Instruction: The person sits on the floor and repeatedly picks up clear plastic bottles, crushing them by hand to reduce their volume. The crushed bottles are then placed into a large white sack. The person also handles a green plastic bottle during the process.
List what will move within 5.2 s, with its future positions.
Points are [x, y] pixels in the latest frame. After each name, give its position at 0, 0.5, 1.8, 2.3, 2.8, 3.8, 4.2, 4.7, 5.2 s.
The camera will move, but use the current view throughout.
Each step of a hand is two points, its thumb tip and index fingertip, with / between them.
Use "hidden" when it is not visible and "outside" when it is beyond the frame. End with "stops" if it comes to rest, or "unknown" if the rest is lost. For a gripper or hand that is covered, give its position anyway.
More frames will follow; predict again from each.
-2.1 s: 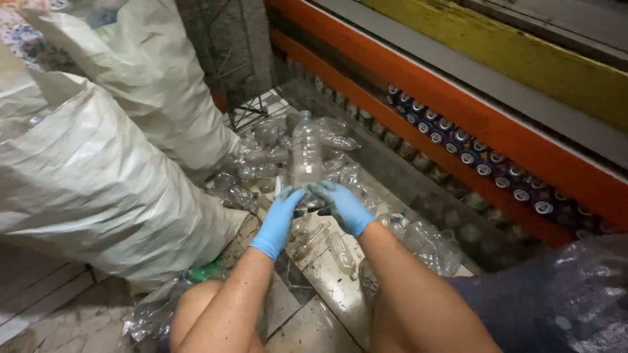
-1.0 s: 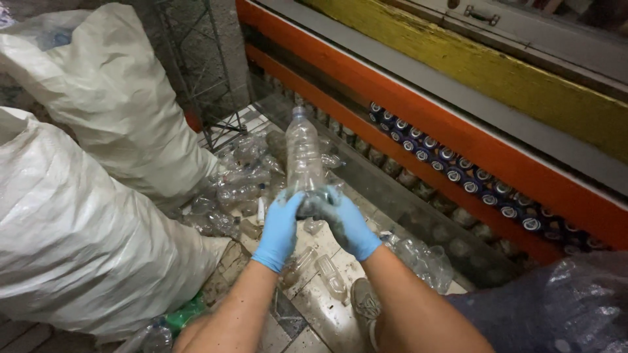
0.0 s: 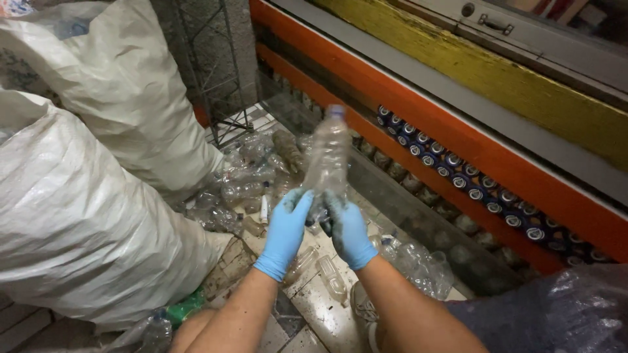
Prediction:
clear plastic bottle with blue cap: [327, 164] [324, 173] [288, 188] [298, 201] [317, 207] [310, 231] [309, 226] [305, 223] [304, 211]
left hand: [314, 193]/[313, 189] [316, 207]/[312, 214] [314, 188]/[302, 183] [306, 192]/[298, 193] [314, 207]/[313, 200] [313, 200]/[308, 199] [310, 203]/[310, 194] [303, 197]/[301, 189] [295, 189]/[295, 185]
right hand: [320, 193]/[316, 212] [321, 197]/[323, 213] [291, 215]/[290, 226] [303, 211]/[306, 219] [323, 198]/[319, 207] [303, 195]/[301, 216] [317, 205]/[310, 206] [311, 203]/[308, 208] [313, 203]/[312, 218]

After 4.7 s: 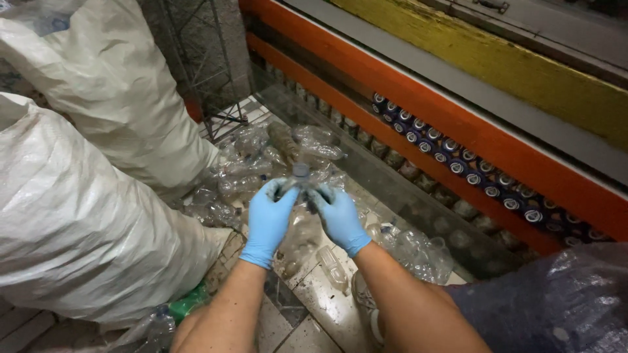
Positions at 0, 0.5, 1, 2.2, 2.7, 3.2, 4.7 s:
clear plastic bottle with blue cap: [301, 216] [299, 204] [306, 190] [260, 182] [287, 183] [273, 201] [265, 204]
left hand: [297, 190]/[296, 182] [290, 182]/[289, 178] [309, 193]/[306, 182] [260, 171]/[279, 176] [304, 180]/[293, 183] [275, 168]/[268, 181] [235, 163]/[257, 174]
right hand: [306, 195]/[303, 200] [308, 196]/[307, 210] [304, 187]/[304, 196] [299, 209]/[283, 218] [278, 226]/[280, 236] [275, 236]/[284, 229] [278, 243]/[278, 236]

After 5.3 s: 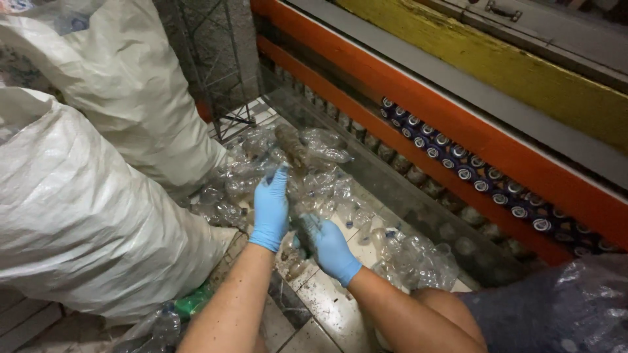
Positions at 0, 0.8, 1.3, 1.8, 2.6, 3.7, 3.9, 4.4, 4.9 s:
clear plastic bottle with blue cap: [294, 204] [313, 218] [314, 220] [318, 225] [312, 208] [290, 200] [292, 200] [287, 203] [299, 211]
left hand: [287, 169]/[286, 176] [319, 186]/[310, 186] [319, 190]/[313, 189] [326, 195]/[320, 191] [313, 180]/[308, 177] [286, 169]/[279, 164] [314, 174]/[303, 174] [297, 174]/[286, 164] [305, 195]/[301, 178]
right hand: [295, 227]/[292, 239] [307, 213]/[302, 216] [299, 209]/[296, 205] [307, 206]/[301, 209] [320, 196]/[312, 199] [293, 220]/[296, 225] [288, 218]/[294, 233] [297, 223]/[296, 238] [299, 211]/[299, 231]

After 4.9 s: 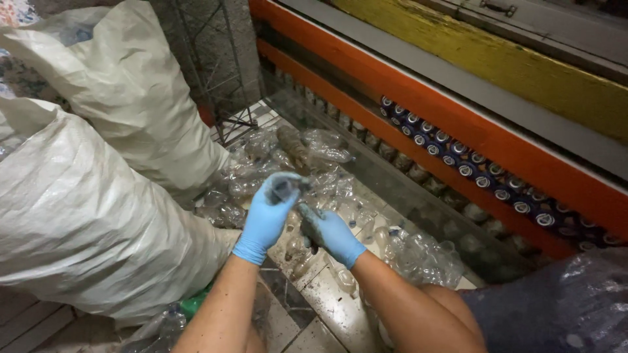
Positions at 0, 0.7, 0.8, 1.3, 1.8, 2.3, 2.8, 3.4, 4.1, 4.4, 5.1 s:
clear plastic bottle with blue cap: [297, 208] [322, 221] [326, 219] [321, 193] [330, 194] [329, 195] [334, 193] [342, 199] [321, 209] [333, 222] [341, 211]
left hand: [303, 192]/[298, 176] [325, 229]/[336, 205] [334, 236]/[343, 200] [327, 200]/[323, 189] [342, 219]/[336, 188] [332, 202]/[320, 173] [350, 202]/[345, 192] [350, 216]/[346, 193] [308, 197]/[319, 213] [326, 208]/[333, 227] [343, 207]/[348, 202]
right hand: [298, 208]/[299, 228] [313, 223]/[312, 222] [314, 220]/[313, 205] [323, 191]/[313, 188] [324, 201]/[315, 195] [326, 184]/[318, 183] [339, 181]/[336, 179] [352, 175]/[354, 194] [323, 203]/[325, 221] [338, 202]/[327, 176] [358, 189]/[351, 169]

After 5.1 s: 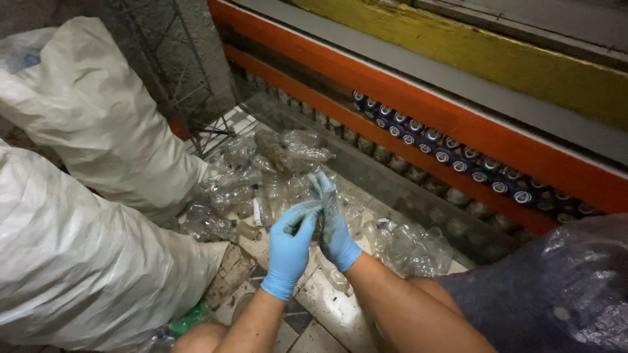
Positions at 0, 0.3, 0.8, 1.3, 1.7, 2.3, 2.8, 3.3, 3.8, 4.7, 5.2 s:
clear plastic bottle with blue cap: [315, 216] [306, 214] [285, 214] [276, 213] [283, 206] [130, 310] outside hidden hidden hidden hidden
translucent plastic bag with green stripes: [172, 331] [172, 331] [172, 331] [172, 331] [172, 331] [172, 331] [172, 331] [172, 331] outside outside outside
left hand: [316, 211]/[320, 206] [297, 200]/[307, 208] [273, 191]/[285, 203] [258, 189]/[274, 203] [292, 218]/[283, 194] [146, 308]/[125, 297] outside outside outside outside outside
right hand: [330, 192]/[322, 171] [324, 190]/[311, 176] [281, 223]/[292, 225] [275, 220]/[285, 226] [302, 186]/[300, 183] [290, 216]/[282, 217] [298, 217]/[294, 216] [282, 236]/[280, 231] [162, 308]/[167, 314] [208, 299]/[206, 294] [194, 331]/[197, 323]

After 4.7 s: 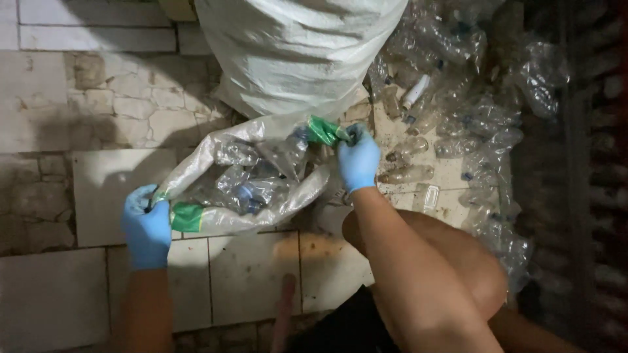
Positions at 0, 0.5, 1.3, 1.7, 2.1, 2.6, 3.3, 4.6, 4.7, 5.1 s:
translucent plastic bag with green stripes: [250, 176] [267, 190] [253, 184] [251, 178] [237, 158] stops
clear ribbed plastic bottle: [441, 96] [441, 96] [441, 96] [441, 96] [441, 96] [441, 96] [441, 96] [456, 82] [458, 87] [466, 116]
left hand: [167, 199]/[156, 188] [182, 204]/[179, 193] [139, 234]/[154, 211] [159, 198]/[153, 192] [238, 204]/[240, 192] [271, 196]/[275, 175] [586, 149]/[568, 118] [458, 98]/[440, 89] [463, 100]/[440, 97] [465, 141]/[438, 129]
right hand: [343, 142]/[346, 137] [328, 167]/[326, 158] [354, 152]/[351, 144] [343, 150]/[351, 141] [442, 123]/[449, 108] outside [595, 217]/[573, 224] [568, 245]/[571, 215] [561, 240]/[565, 214] [568, 219]/[560, 213]

